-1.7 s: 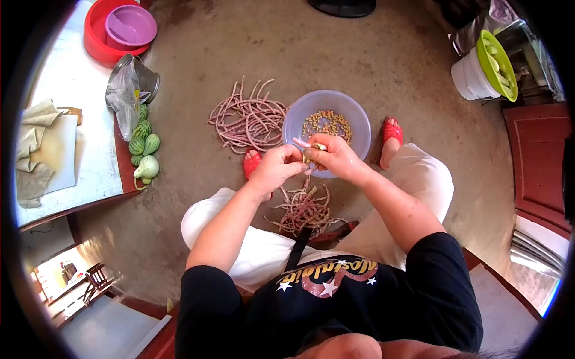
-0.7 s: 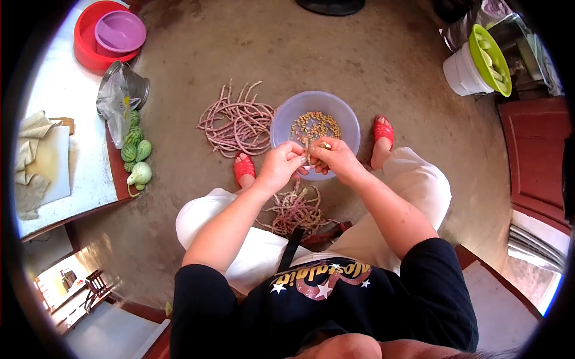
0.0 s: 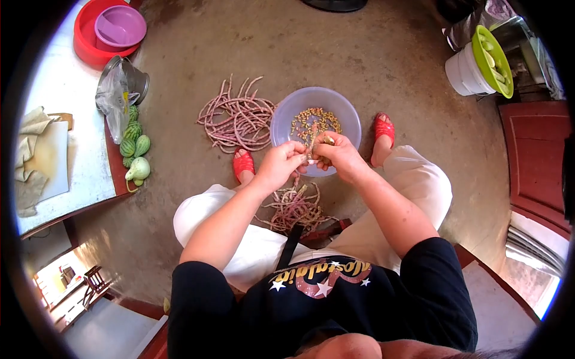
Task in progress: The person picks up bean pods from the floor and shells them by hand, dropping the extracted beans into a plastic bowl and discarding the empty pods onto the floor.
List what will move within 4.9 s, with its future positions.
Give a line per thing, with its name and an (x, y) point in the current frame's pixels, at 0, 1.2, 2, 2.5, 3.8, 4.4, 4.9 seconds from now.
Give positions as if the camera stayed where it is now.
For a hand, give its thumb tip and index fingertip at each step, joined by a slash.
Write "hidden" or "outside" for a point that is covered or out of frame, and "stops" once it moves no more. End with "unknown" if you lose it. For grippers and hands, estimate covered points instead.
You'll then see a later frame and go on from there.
left hand: (304, 154)/(306, 153) (301, 153)/(308, 153) (306, 152)/(309, 142) (310, 148)/(314, 141) (308, 154)/(307, 152) (311, 149)/(312, 150) (308, 154)/(312, 150)

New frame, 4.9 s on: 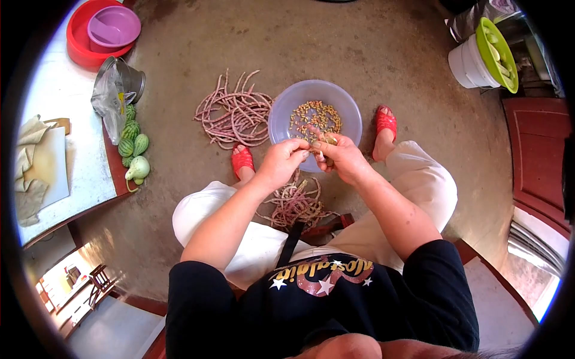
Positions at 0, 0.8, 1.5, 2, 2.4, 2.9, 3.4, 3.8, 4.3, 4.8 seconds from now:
pink bean pod: (315, 147) (320, 148) (316, 151) (327, 146) (319, 148) (316, 150) (320, 148) (318, 149) (318, 151) (306, 191)
left hand: (305, 153)/(309, 149) (309, 152)/(314, 143) (308, 150)/(304, 146) (304, 146)/(304, 131) (308, 151)/(310, 145) (310, 154)/(309, 148) (313, 153)/(314, 148) (306, 150)/(309, 149) (305, 150)/(309, 149) (293, 143)/(295, 136)
right hand: (316, 143)/(319, 150) (319, 147)/(320, 153) (318, 153)/(318, 153) (327, 148)/(326, 150) (319, 149)/(318, 149) (316, 153)/(315, 153) (319, 153)/(315, 153) (320, 154)/(315, 152) (322, 153)/(322, 152) (308, 204)/(309, 187)

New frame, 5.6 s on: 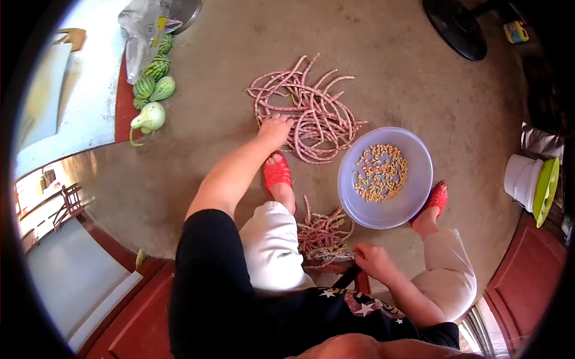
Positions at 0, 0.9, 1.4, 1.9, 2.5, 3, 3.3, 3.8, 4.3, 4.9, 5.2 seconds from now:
pile of long pink bean pods: (305, 112) (299, 112) (286, 105) (291, 106) (305, 111) (304, 109) (293, 95) (306, 111) (303, 110) (301, 111) (297, 110)
left hand: (286, 129)/(289, 123) (308, 141)/(306, 134) (326, 109)/(326, 101) (325, 131)/(330, 124) (290, 88)/(291, 92) (292, 57)/(289, 57) (275, 46)/(267, 41) (294, 102)/(295, 101) (269, 102)/(266, 99) (305, 87)/(301, 89) (313, 128)/(307, 131)
right hand: (358, 256)/(357, 250) (353, 250)/(352, 246) (356, 248)/(355, 244) (357, 247)/(355, 243) (358, 241)/(356, 239) (360, 239)/(359, 235) (360, 240)/(359, 236) (359, 237)/(358, 234) (356, 246)/(355, 242) stops

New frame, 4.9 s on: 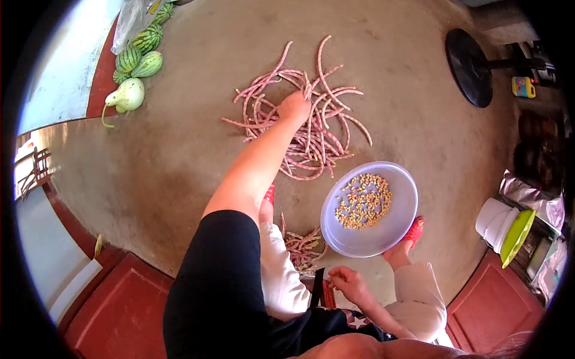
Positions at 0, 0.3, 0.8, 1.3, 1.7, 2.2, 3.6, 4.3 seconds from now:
pile of long pink bean pods: (296, 124) (298, 127) (300, 129) (300, 127) (309, 132) (307, 135) (311, 138) (311, 138)
pink bean pod: hidden hidden hidden hidden hidden hidden (330, 235) (390, 332)
left hand: (308, 99)/(302, 99) (312, 151)/(303, 151) (257, 91)/(256, 90) (260, 85)/(257, 82) (304, 145)/(303, 140) (289, 148)/(291, 142) (321, 225)/(336, 221) (392, 338)/(397, 331)
right hand: (334, 279)/(331, 274) (335, 281)/(333, 276) (331, 282)/(331, 275) (335, 273)/(333, 269) (335, 277)/(335, 273) (333, 285)/(332, 279) (343, 292)/(338, 288) (389, 331)/(381, 329)

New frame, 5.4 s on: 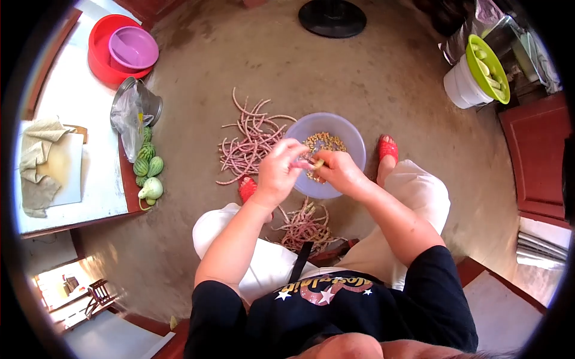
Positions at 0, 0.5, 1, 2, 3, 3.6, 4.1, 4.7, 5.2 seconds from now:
pink bean pod: (314, 164) (312, 156) (295, 150) (308, 156) (306, 161) (315, 154) (313, 150) (308, 146) (314, 155)
pink bean pod with green tip: (295, 162) (288, 152) (257, 144) (294, 158) (290, 154) (304, 144) (304, 147) (295, 136) (301, 144)
left hand: (300, 164)/(306, 150) (310, 159)/(308, 160) (280, 138)/(278, 143) (306, 164)/(302, 161) (303, 160)/(301, 160) (311, 149)/(313, 151) (311, 150)/(309, 152) (304, 144)/(305, 146) (312, 152)/(311, 151)
right hand: (313, 166)/(313, 168) (318, 155)/(318, 154) (313, 160)/(311, 157) (311, 158)/(311, 161) (311, 162)/(312, 165) (319, 153)/(321, 154) (319, 147)/(319, 150) (317, 153)/(317, 154) (316, 151)/(318, 157)

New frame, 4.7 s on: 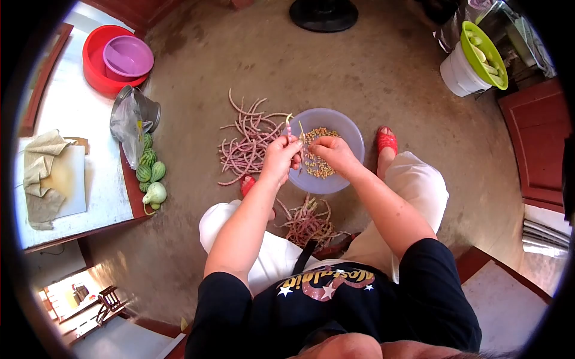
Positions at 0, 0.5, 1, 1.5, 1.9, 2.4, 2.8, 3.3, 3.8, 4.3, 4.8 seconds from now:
pink bean pod: (302, 144) (308, 152) (307, 152) (298, 147) (296, 150) (300, 150) (303, 147) (312, 145) (321, 148) (316, 152) (312, 160)
pink bean pod with green tip: (288, 135) (295, 142) (296, 144) (276, 138) (276, 139) (278, 141) (283, 144) (295, 152) (291, 151) (292, 156) (295, 158)
left hand: (298, 141)/(299, 144) (306, 149)/(305, 148) (305, 153)/(304, 150) (291, 145)/(289, 142) (291, 143)/(290, 143) (292, 146)/(291, 146) (298, 145)/(295, 145) (304, 158)/(304, 156) (303, 160)/(303, 159) (301, 157)/(302, 158) (304, 158)/(304, 164)
right hand: (311, 149)/(312, 151) (310, 148)/(313, 153) (312, 153)/(315, 151) (329, 153)/(331, 153) (306, 160)/(305, 155) (309, 151)/(309, 156) (310, 150)/(311, 153) (311, 151)/(313, 154) (310, 159)/(311, 162) (310, 161)/(311, 162) (311, 166)/(311, 169)

